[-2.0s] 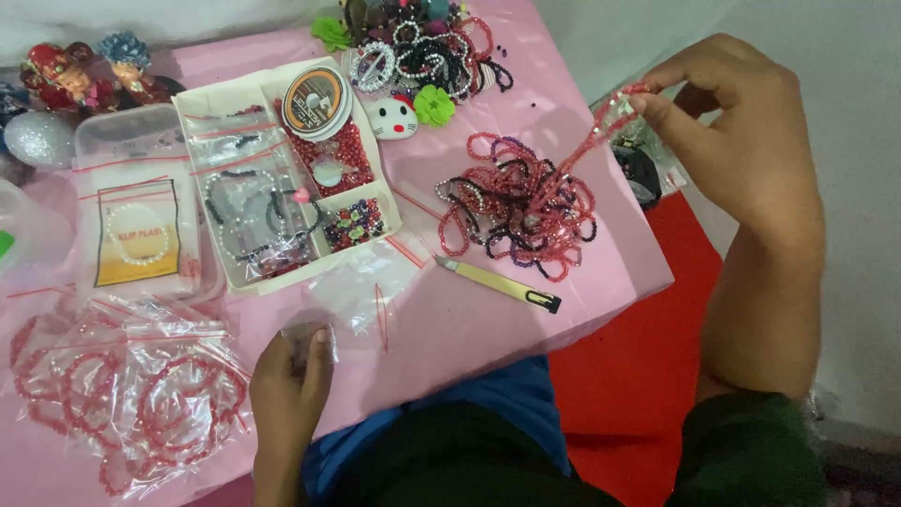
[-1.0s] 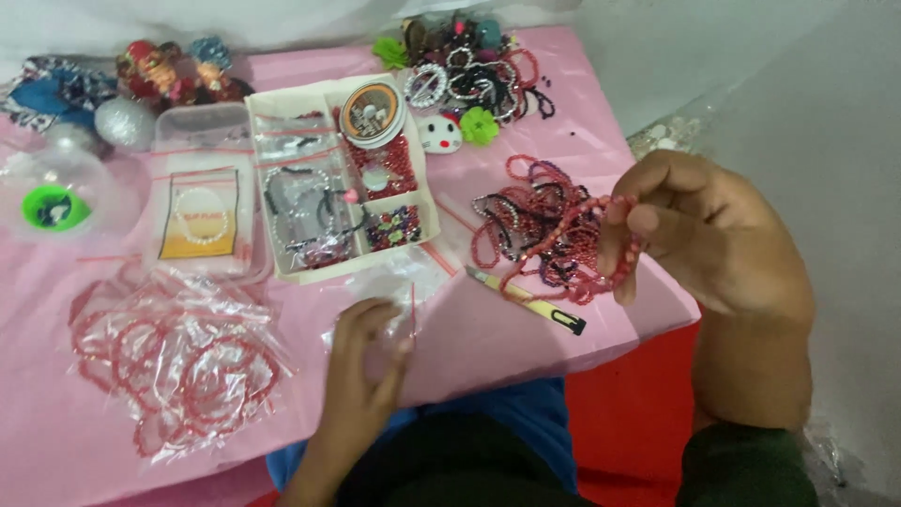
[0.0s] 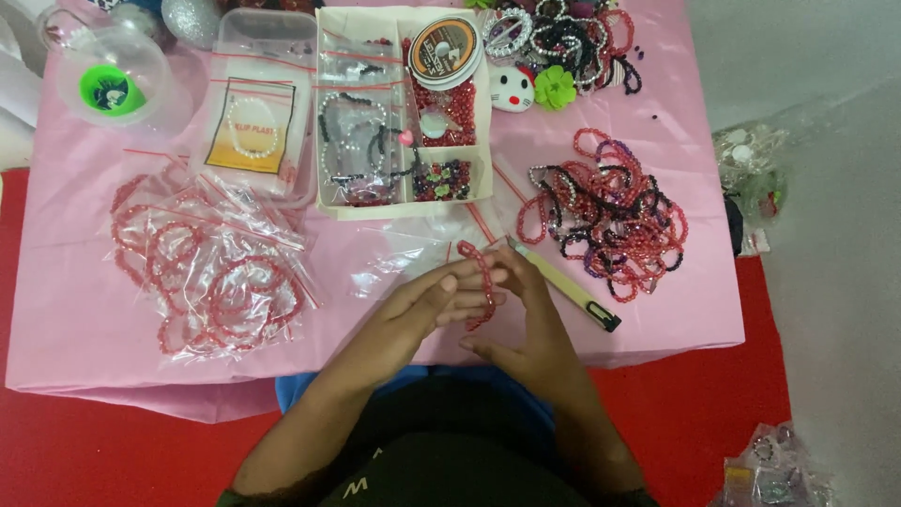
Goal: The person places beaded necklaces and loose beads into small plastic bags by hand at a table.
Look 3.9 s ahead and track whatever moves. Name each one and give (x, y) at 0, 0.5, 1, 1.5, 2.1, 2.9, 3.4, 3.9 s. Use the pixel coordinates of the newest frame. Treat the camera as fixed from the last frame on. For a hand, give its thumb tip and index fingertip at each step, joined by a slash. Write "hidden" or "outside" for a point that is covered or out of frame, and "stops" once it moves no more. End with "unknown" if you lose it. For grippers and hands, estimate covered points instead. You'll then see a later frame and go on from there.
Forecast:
red beaded bracelet: (480, 284) (464, 279) (467, 288) (493, 329) (474, 327) (495, 312) (494, 303) (495, 296)
left hand: (452, 278)/(486, 260) (431, 273)/(462, 253) (444, 282)/(475, 265) (487, 352)/(506, 325) (470, 301)/(470, 290) (425, 299)/(420, 286) (436, 293)/(417, 234) (441, 301)/(412, 235)
right hand: (460, 348)/(504, 248) (457, 354)/(487, 260) (456, 368)/(488, 261) (471, 364)/(480, 301) (471, 328)/(467, 303) (504, 289)/(484, 273) (500, 275)/(483, 264) (498, 267)/(483, 259)

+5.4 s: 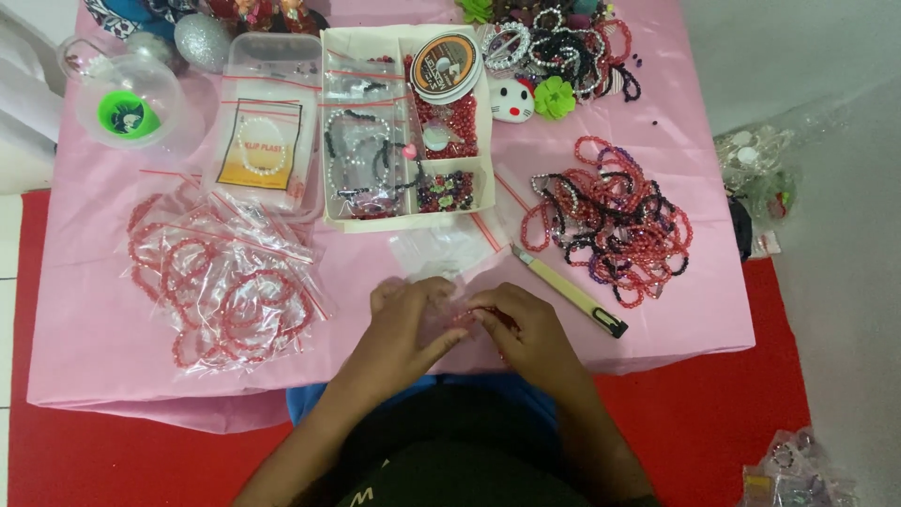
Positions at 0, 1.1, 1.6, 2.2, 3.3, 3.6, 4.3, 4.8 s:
red beaded bracelet: (476, 318) (462, 221) (462, 233) (447, 242) (443, 238) (439, 239) (439, 242) (445, 236)
small clear zip bag: (434, 306) (445, 248) (435, 268) (437, 255) stops
left hand: (464, 335)/(447, 292) (442, 204)/(442, 195) (447, 234)/(451, 219) (434, 218)/(441, 204) (447, 224)/(449, 209) (445, 231)/(447, 216) (444, 220)/(450, 209) (442, 219)/(446, 205)
right hand: (476, 308)/(464, 304) (490, 205)/(475, 199) (479, 208)/(466, 206) (477, 216)/(459, 218) (482, 203)/(468, 193) (481, 204)/(469, 193) (503, 190)/(486, 189) (508, 194)/(493, 178)

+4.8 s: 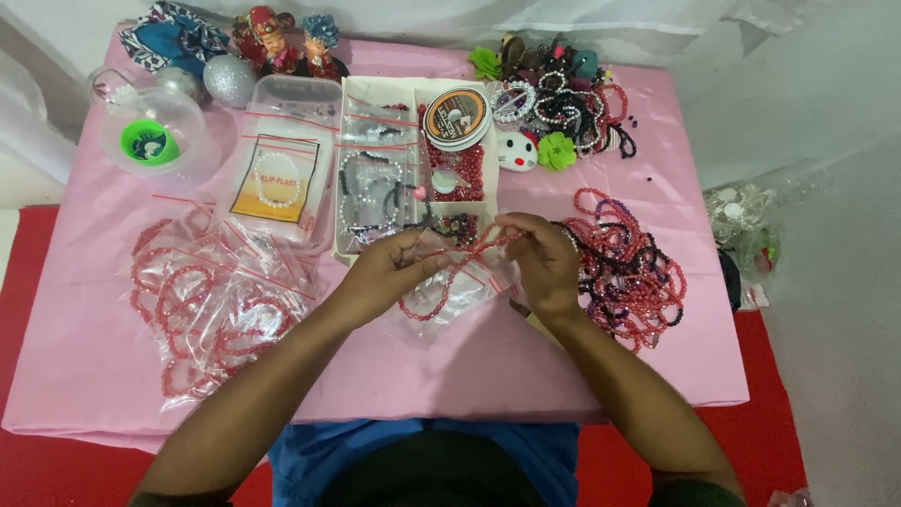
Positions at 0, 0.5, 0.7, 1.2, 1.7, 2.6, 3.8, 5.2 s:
red beaded bracelet: (450, 275) (446, 283) (442, 286) (435, 300) (457, 287) (454, 289) (440, 299) (434, 296)
left hand: (450, 259)/(454, 245) (454, 263)/(460, 247) (454, 265)/(459, 249) (456, 268)/(461, 250) (455, 276)/(467, 237) (454, 292)/(463, 268) (452, 257)/(467, 262) (446, 246)/(472, 243)
right hand: (513, 238)/(500, 222) (504, 243)/(491, 222) (499, 246)/(488, 225) (484, 255)/(461, 243) (511, 235)/(501, 223) (494, 244)/(490, 232) (475, 266)/(463, 270) (461, 280)/(448, 253)

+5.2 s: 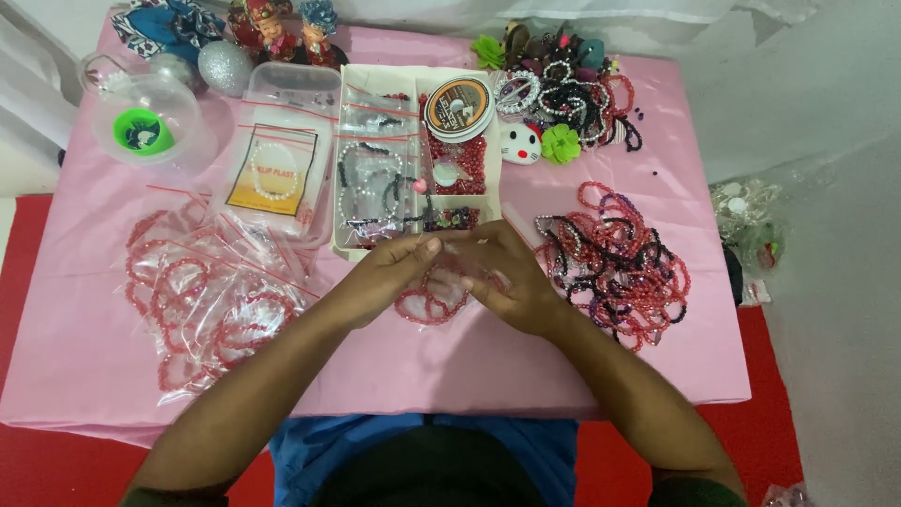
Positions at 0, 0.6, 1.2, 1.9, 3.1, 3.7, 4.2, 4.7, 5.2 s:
red beaded bracelet: (434, 292) (441, 286) (453, 297) (452, 316) (433, 274) (427, 266) (324, 285) (248, 286) (246, 274)
small clear zip bag: (438, 286) (443, 283) (454, 291) (452, 309) (439, 272) (432, 264) (325, 274) (250, 282) (248, 270)
left hand: (447, 240)/(474, 237) (442, 243)/(462, 229) (449, 262)/(445, 259) (461, 277)/(458, 268) (422, 236)/(424, 239) (428, 232)/(428, 227) (279, 225)/(287, 221) (286, 300)/(251, 257) (288, 297)/(248, 254)
right hand: (462, 275)/(449, 247) (479, 260)/(472, 260) (473, 265)/(470, 249) (466, 274)/(469, 272) (479, 257)/(479, 261) (482, 259)/(482, 259) (566, 270)/(552, 239) (525, 342)/(515, 332) (437, 360)/(443, 320)

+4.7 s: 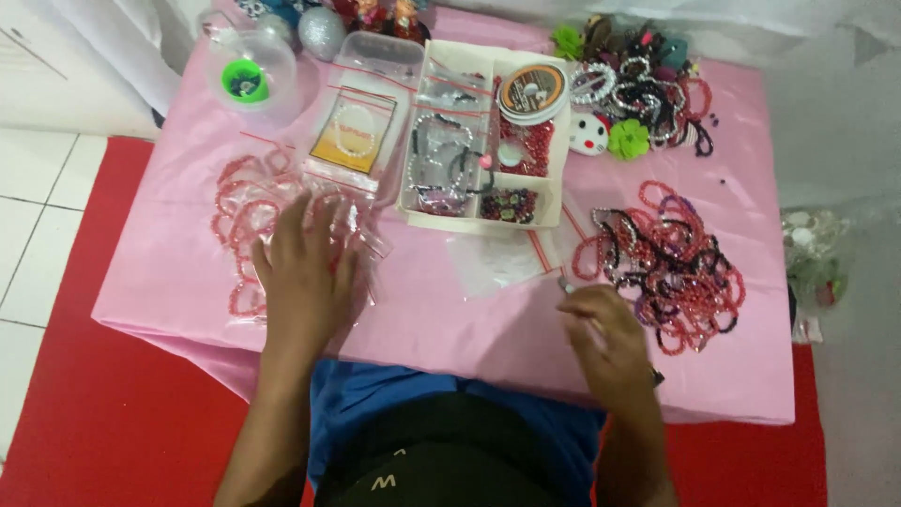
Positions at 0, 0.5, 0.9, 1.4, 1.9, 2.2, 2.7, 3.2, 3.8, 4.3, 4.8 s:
small clear zip bag: (500, 259) (500, 259) (513, 265) (516, 262) (509, 263) (504, 268) (535, 284) (623, 291) (522, 268) (518, 268) (503, 265)
left hand: (351, 243)/(327, 199) (351, 243)/(322, 198) (326, 247)/(302, 210) (476, 295)/(480, 284) (485, 305)/(493, 277) (492, 306)/(476, 283) (508, 315)/(506, 288) (498, 280)/(498, 253) (484, 270)/(500, 247) (487, 292)/(491, 283) (475, 277)/(463, 266)
right hand: (570, 318)/(559, 308) (475, 329)/(485, 293) (488, 304)/(492, 280) (511, 287)/(501, 290) (528, 276)/(522, 283) (515, 283)/(520, 296) (585, 294)/(566, 284) (629, 326)/(617, 306) (540, 316)/(520, 298) (546, 296)/(550, 260) (529, 290)/(522, 285)

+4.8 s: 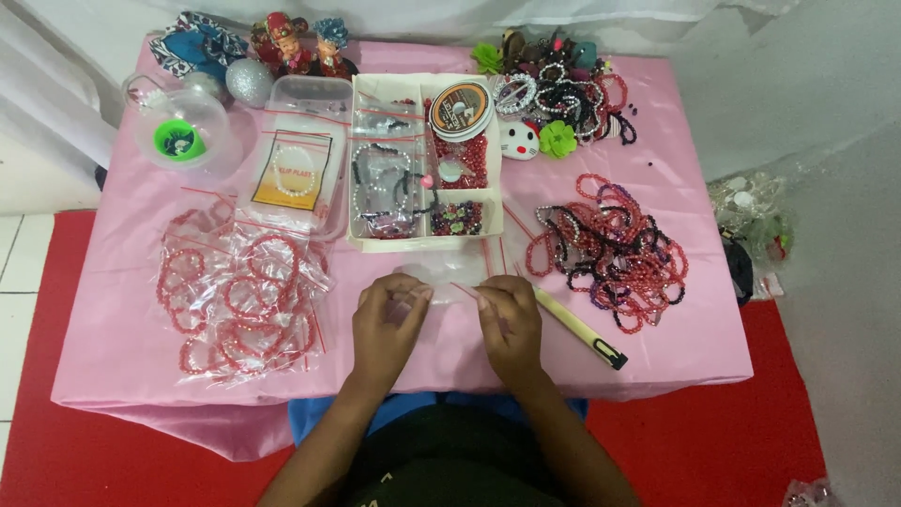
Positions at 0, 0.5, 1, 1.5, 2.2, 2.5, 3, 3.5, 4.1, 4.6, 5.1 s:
small clear zip bag: (445, 279) (454, 281) (445, 287) (453, 286) (447, 285) (447, 290) (449, 289) (452, 286) (450, 297) (441, 293) (442, 297)
left hand: (429, 294)/(416, 285) (444, 344)/(427, 333) (465, 332)/(448, 326) (459, 320)/(446, 329) (439, 309)/(425, 332) (470, 332)/(448, 350) (414, 296)/(406, 256) (421, 300)/(403, 267) (418, 294)/(428, 290) (422, 300)/(427, 304) (388, 289)/(399, 288)
right hand: (482, 297)/(474, 292) (496, 293)/(501, 296) (451, 328)/(460, 341) (462, 318)/(467, 334) (470, 309)/(449, 317) (461, 306)/(463, 305) (439, 342)/(457, 289) (451, 320)/(472, 278) (446, 330)/(469, 279) (479, 318)/(461, 311) (441, 337)/(456, 287)

